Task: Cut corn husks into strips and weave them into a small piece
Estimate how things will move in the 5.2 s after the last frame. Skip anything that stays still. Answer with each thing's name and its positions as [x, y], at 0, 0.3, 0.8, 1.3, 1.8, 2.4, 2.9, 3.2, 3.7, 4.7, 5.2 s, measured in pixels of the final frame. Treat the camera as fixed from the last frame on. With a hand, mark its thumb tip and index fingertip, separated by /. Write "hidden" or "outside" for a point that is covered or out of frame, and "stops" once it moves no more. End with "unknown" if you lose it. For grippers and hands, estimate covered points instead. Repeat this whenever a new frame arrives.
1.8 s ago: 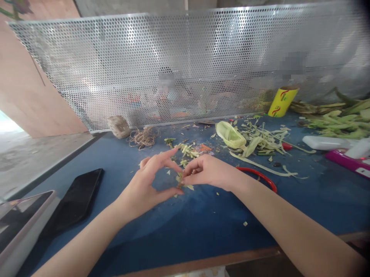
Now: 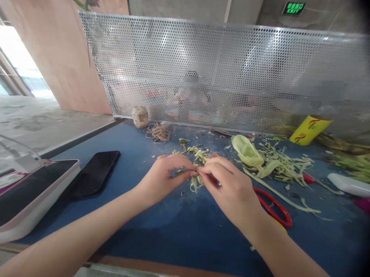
small woven corn husk piece: [195, 178] [194, 179] [193, 181] [197, 176] [202, 175] [195, 177] [194, 192] [195, 185] [194, 175] [191, 181] [189, 182]
left hand: [196, 173]/[199, 174] [194, 170]/[197, 174] [192, 164]/[194, 169] [192, 165]/[194, 169] [192, 166]/[195, 171] [192, 169]/[196, 170] [200, 185]/[209, 187] [197, 176]/[196, 179] [195, 172]/[188, 178] [197, 184]/[192, 181] [195, 182]/[191, 182]
right hand: [205, 173]/[201, 178] [203, 172]/[201, 171] [205, 178]/[202, 178] [207, 171]/[206, 174] [205, 164]/[205, 163] [200, 170]/[203, 165] [198, 191]/[195, 172] [194, 187]/[196, 176] [195, 177]/[195, 180] [198, 176]/[197, 176] [202, 177]/[196, 182]

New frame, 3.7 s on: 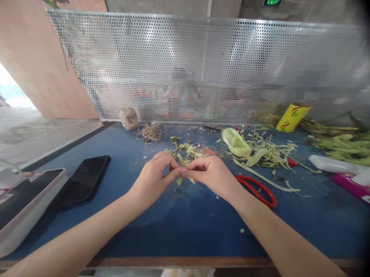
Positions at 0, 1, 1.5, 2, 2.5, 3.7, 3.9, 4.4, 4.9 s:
small woven corn husk piece: [182, 171] [180, 178] [178, 178] [176, 173] [178, 184] [179, 180] [181, 175] [184, 175] [183, 171]
left hand: [183, 168]/[176, 175] [185, 179]/[181, 177] [184, 178]/[180, 178] [180, 171]/[187, 156] [181, 176]/[189, 162] [175, 168]/[174, 174] [171, 163]/[173, 170] [175, 168]/[176, 175] [176, 167]/[178, 170]
right hand: [182, 173]/[183, 176] [186, 172]/[184, 171] [190, 172]/[185, 178] [189, 173]/[190, 177] [190, 176]/[189, 182] [190, 173]/[189, 176] [192, 172]/[193, 177] [193, 173]/[197, 181] [189, 170]/[192, 172]

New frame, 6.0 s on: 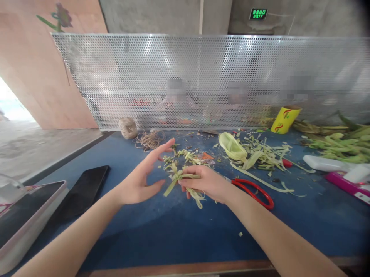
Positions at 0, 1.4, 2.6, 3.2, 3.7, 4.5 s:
small woven corn husk piece: [181, 178] [176, 172] [173, 176] [168, 178] [169, 177] [168, 173]
red and yellow handled scissors: [240, 185] [232, 185] [216, 168] [191, 173] [186, 173] [186, 174]
left hand: [168, 176]/[173, 145] [168, 168]/[172, 168] [165, 169]/[169, 170] [162, 167]/[165, 168] [163, 168]/[168, 168] [160, 165]/[168, 163]
right hand: [178, 183]/[178, 184] [216, 174]/[217, 170] [222, 177]/[229, 164] [201, 184]/[208, 170] [195, 183]/[205, 172] [194, 183]/[201, 175]

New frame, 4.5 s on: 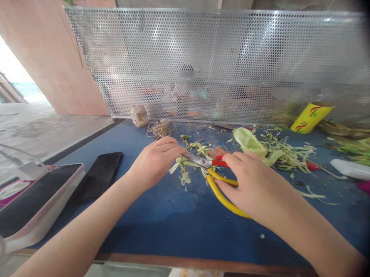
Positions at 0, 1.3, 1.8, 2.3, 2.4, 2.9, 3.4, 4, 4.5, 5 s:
small woven corn husk piece: [182, 164] [186, 191] [186, 191] [186, 191] [186, 191] [181, 176] [181, 149] [178, 149] [181, 152] [182, 154]
red and yellow handled scissors: [212, 167] [220, 170] [199, 161] [204, 200] [225, 151] [215, 149] [220, 156] [214, 163] [212, 166] [211, 169]
left hand: [179, 155]/[187, 154] [317, 129]/[311, 126] unknown
right hand: [216, 177]/[222, 169] [222, 161]/[222, 157] [198, 175]/[189, 176] [208, 251]/[194, 205] [229, 171]/[217, 164] [214, 156]/[218, 153] [213, 165]/[216, 161] [209, 177]/[215, 162] [209, 180]/[215, 169] [207, 178]/[216, 179]

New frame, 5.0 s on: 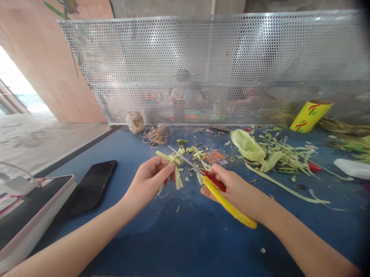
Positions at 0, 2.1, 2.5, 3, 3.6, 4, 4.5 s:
small woven corn husk piece: [175, 162] [198, 157] [195, 161] [194, 162] stops
red and yellow handled scissors: [205, 177] hidden [224, 169] [218, 172] [217, 174] stops
left hand: [177, 165]/[173, 171] [193, 152]/[192, 155] [185, 158]/[184, 162] [186, 159]/[184, 163] [190, 164]/[187, 163] [188, 164]/[185, 168] [188, 163]/[186, 169]

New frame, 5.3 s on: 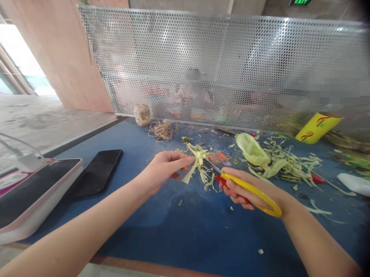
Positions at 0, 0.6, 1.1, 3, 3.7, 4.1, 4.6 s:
small woven corn husk piece: [198, 159] [199, 162] [199, 164] [197, 172] [197, 171] [203, 181] [203, 180]
red and yellow handled scissors: [222, 176] [222, 177] [226, 176] hidden [244, 184] [237, 186] [236, 186]
left hand: [196, 160]/[192, 167] [197, 161]/[194, 169] [198, 163]/[193, 171] [196, 171]/[192, 172] [195, 172]/[191, 177] [200, 181]/[197, 185] [201, 180]/[196, 186]

